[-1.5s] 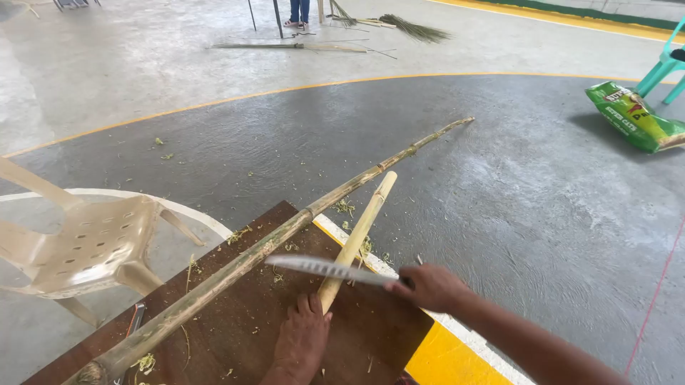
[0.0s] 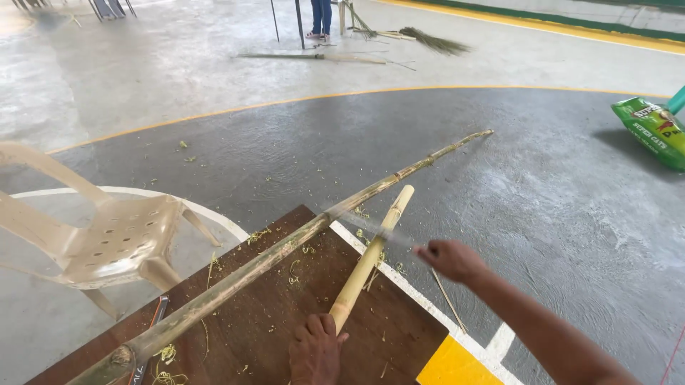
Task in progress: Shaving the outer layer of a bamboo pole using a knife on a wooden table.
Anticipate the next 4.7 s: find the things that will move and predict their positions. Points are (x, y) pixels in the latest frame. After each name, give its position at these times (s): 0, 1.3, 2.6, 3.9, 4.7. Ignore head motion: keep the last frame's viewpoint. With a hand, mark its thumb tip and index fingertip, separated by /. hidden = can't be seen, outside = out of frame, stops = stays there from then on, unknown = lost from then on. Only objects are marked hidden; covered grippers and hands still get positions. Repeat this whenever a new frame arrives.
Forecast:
large knife with perforated blade: (383, 233) (401, 202) (383, 252) (378, 245) (361, 259)
pale shaved bamboo pole: (364, 267) (376, 258) (372, 261) (369, 262) (368, 266)
left hand: (345, 336)/(319, 320) (358, 315)/(339, 305) (352, 323)/(332, 312) (347, 326)/(327, 317) (345, 329)/(325, 317)
right hand: (419, 241)/(435, 255) (417, 224)/(426, 234) (402, 259)/(415, 265) (400, 265)/(413, 265) (397, 277)/(417, 281)

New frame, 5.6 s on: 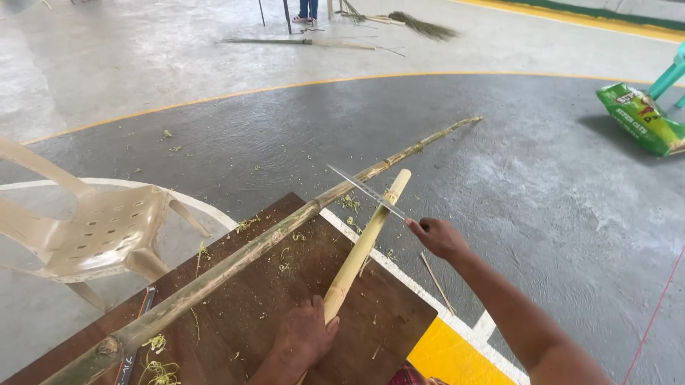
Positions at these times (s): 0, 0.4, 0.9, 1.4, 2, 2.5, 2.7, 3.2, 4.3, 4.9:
large knife with perforated blade: (383, 202) (387, 197) (411, 189) (379, 205) (352, 250) (374, 237) (381, 220) (371, 234) (389, 216) (349, 264)
left hand: (337, 320)/(316, 308) (337, 322)/(316, 312) (338, 320)/(316, 307) (335, 323)/(319, 295) (335, 324)/(320, 292) (332, 329)/(318, 296) (333, 331)/(318, 298) (330, 334)/(315, 301) (329, 338)/(317, 303) (328, 335)/(312, 300)
right hand: (406, 222)/(416, 228) (411, 214)/(422, 227) (431, 207)/(443, 226) (401, 227)/(411, 241) (388, 265)/(400, 266) (401, 250)/(415, 257) (400, 231)/(412, 247) (393, 244)/(408, 259) (415, 230)/(426, 245) (389, 266)/(403, 272)

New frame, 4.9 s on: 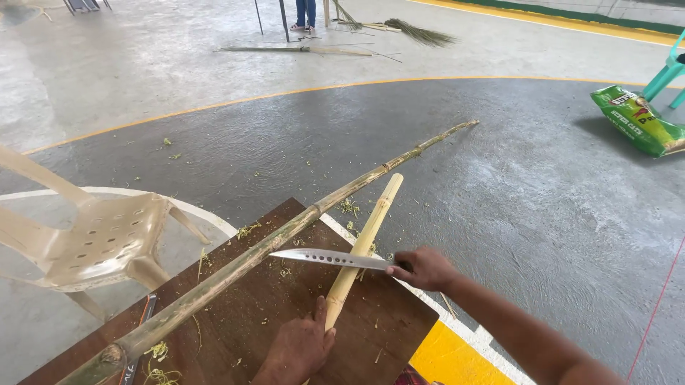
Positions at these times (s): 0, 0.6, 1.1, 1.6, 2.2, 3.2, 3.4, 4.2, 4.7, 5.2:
large knife with perforated blade: (351, 261) (373, 228) (380, 232) (358, 246) (387, 207) (425, 234) (421, 238) (439, 250) (431, 248) (431, 252)
pale shaved bamboo pole: (356, 258) (361, 254) (361, 253) (361, 256) (361, 255) (309, 303) (310, 310) (353, 239) stops
left hand: (332, 331)/(316, 296) (335, 330)/(320, 292) (335, 329)/(321, 292) (335, 331)/(321, 293) (336, 334)/(325, 293) outside/(257, 351) (293, 384)/(288, 337) (356, 234)/(356, 211) (354, 230)/(357, 227) (349, 235)/(355, 225)
right hand: (390, 261)/(405, 267) (398, 239)/(412, 251) (403, 238)/(409, 237) (392, 254)/(407, 266) (405, 233)/(417, 249) (441, 263)/(416, 276) (435, 274)/(408, 279) (451, 262)/(429, 271) (444, 261)/(423, 271) (444, 260)/(421, 270)

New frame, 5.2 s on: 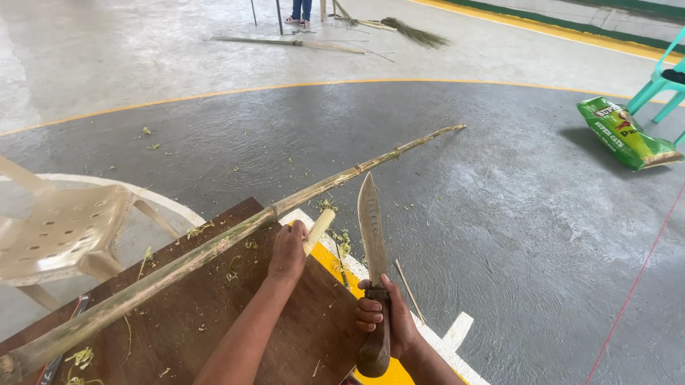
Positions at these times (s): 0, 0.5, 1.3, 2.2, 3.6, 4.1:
large knife with perforated blade: (376, 265) (378, 264) (326, 253) (326, 238) (348, 219) (326, 240)
pale shaved bamboo pole: (307, 245) (253, 304) (280, 317) (281, 308) stops
left hand: (299, 244)/(305, 233) (311, 276)/(300, 248) (299, 314)/(278, 310) stops
right hand: (388, 274)/(364, 284) (404, 272)/(373, 293) (345, 269)/(368, 272) (349, 261)/(360, 270) (362, 243)/(372, 247) (353, 263)/(364, 263)

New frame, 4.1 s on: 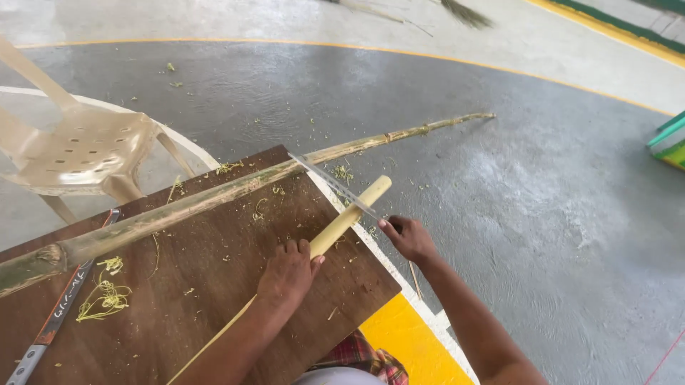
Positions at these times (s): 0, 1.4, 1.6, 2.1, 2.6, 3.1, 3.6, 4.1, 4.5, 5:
large knife with perforated blade: (355, 201) (362, 201) (374, 182) (391, 198) (381, 200) (385, 183) (424, 215) (386, 222) (370, 201) (364, 216)
right hand: (380, 227)/(387, 230) (389, 218)/(395, 223) (390, 210)/(396, 219) (405, 216)/(403, 232) (393, 218)/(396, 234) (392, 213)/(397, 221) (432, 217)/(417, 240) (399, 248)/(402, 258) (384, 228)/(392, 240) (384, 234)/(394, 241)

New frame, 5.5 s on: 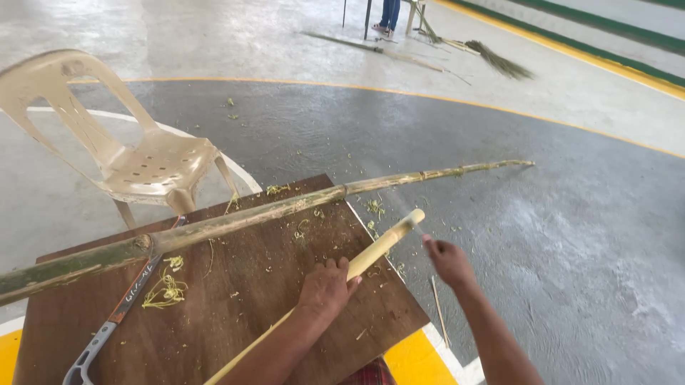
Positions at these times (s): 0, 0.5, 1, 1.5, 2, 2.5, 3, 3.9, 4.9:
large knife with perforated blade: (410, 222) (383, 244) (422, 213) (451, 220) (405, 229) (399, 238) (459, 224) (399, 232) (455, 223)
left hand: (360, 280)/(341, 272) (362, 276)/(343, 266) (361, 279)/(342, 270) (364, 275)/(346, 266) (361, 275)/(341, 274) (363, 275)/(342, 273) (366, 282)/(354, 256) (363, 277)/(346, 270) (364, 276)/(346, 270)
right hand: (425, 237)/(430, 246) (409, 251)/(418, 257) (433, 231)/(436, 245) (452, 229)/(446, 254) (423, 250)/(429, 264) (411, 252)/(419, 263) (466, 240)/(458, 263) (414, 246)/(425, 257) (455, 225)/(454, 251)

